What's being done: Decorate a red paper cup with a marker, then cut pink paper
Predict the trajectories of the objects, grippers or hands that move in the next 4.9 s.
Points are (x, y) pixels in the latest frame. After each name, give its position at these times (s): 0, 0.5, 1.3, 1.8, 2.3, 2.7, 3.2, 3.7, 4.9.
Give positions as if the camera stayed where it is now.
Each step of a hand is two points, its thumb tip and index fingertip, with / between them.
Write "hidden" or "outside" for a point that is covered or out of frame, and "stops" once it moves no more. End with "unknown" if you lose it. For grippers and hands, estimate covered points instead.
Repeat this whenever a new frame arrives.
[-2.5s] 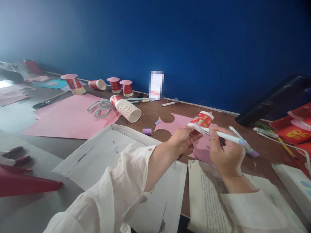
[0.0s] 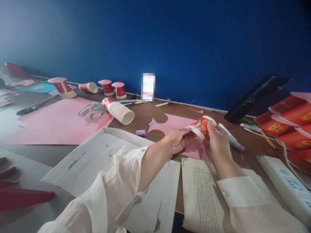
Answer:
red patterned paper cup: (202, 128) (200, 123) (191, 120) (190, 121) (191, 120) (190, 120) (191, 121) stops
white marker with pale blue end: (218, 132) (220, 128) (212, 131) (209, 131) (211, 131) (209, 131) (217, 130) stops
right hand: (211, 121)/(206, 122) (210, 123)/(217, 119) (204, 128)/(200, 124) (202, 129)/(199, 125) (202, 129)/(199, 125) (200, 129)/(197, 126) (207, 128)/(203, 124) (204, 129)/(201, 124) (204, 129)/(201, 125)

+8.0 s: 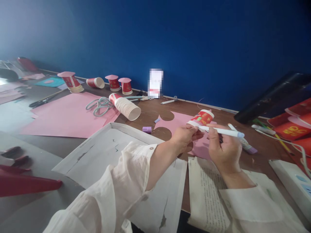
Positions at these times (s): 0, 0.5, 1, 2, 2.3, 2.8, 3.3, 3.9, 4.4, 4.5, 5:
white marker with pale blue end: (221, 131) (226, 131) (226, 131) (223, 131) (223, 131) (232, 131) (228, 131) stops
right hand: (211, 129)/(207, 126) (216, 128)/(211, 124) (215, 127)/(211, 124) (213, 129)/(208, 125) (213, 128)/(208, 125) (219, 128)/(216, 122) (217, 127)/(212, 123) stops

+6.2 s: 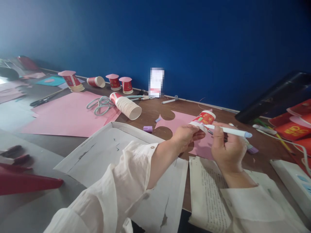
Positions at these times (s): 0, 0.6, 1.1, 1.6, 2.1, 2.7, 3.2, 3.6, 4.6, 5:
left hand: (198, 127)/(203, 127) (198, 127)/(203, 127) (198, 126)/(202, 128) (199, 127)/(204, 128) (200, 128)/(205, 130) (200, 128)/(205, 130) (201, 130)/(205, 131) (202, 131)/(204, 135) (197, 126)/(202, 126) (195, 124)/(200, 124)
right hand: (217, 128)/(212, 124) (219, 128)/(216, 123) (222, 127)/(219, 122) (218, 128)/(213, 124) (214, 127)/(211, 123) (214, 128)/(210, 124) (215, 128)/(212, 122) (213, 128)/(210, 124) (214, 128)/(210, 124) (221, 128)/(217, 123)

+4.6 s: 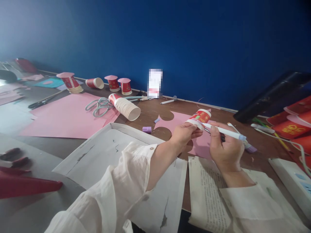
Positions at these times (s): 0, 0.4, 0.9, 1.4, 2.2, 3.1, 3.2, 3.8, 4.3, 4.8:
white marker with pale blue end: (224, 131) (232, 132) (226, 132) (224, 132) (223, 131) (226, 133) (227, 133) (224, 132) (224, 133) (229, 134)
left hand: (195, 126)/(200, 126) (194, 124)/(198, 124) (196, 125)/(201, 125) (195, 125)/(200, 125) (198, 126)/(203, 128) (201, 130)/(203, 133) (200, 130)/(202, 134) (201, 130)/(204, 133) (200, 129)/(203, 132) (198, 124)/(203, 125)
right hand: (213, 127)/(209, 124) (220, 128)/(216, 122) (214, 129)/(210, 124) (213, 129)/(209, 125) (212, 128)/(209, 123) (214, 129)/(211, 123) (215, 129)/(213, 123) (213, 129)/(210, 123) (213, 129)/(209, 124) (216, 129)/(212, 123)

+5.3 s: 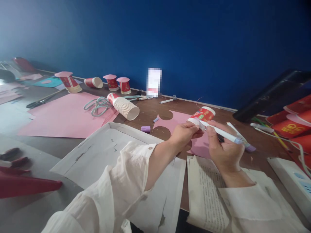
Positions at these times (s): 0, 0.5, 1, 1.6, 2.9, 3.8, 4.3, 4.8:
red patterned paper cup: (202, 116) (203, 117) (202, 116) (196, 114) (209, 119) (206, 124) (190, 114) (189, 113)
white marker with pale blue end: (221, 132) (219, 132) (222, 132) (228, 132) hidden (196, 114) (221, 129) (220, 134)
left hand: (200, 126)/(203, 128) (200, 126)/(203, 128) (197, 125)/(202, 124) (194, 123)/(199, 123) (197, 125)/(203, 127) (186, 114)/(206, 117) (179, 109)/(189, 112) (190, 118)/(187, 115)
right hand: (209, 128)/(207, 123) (209, 128)/(207, 123) (211, 128)/(208, 123) (217, 126)/(216, 121) unknown

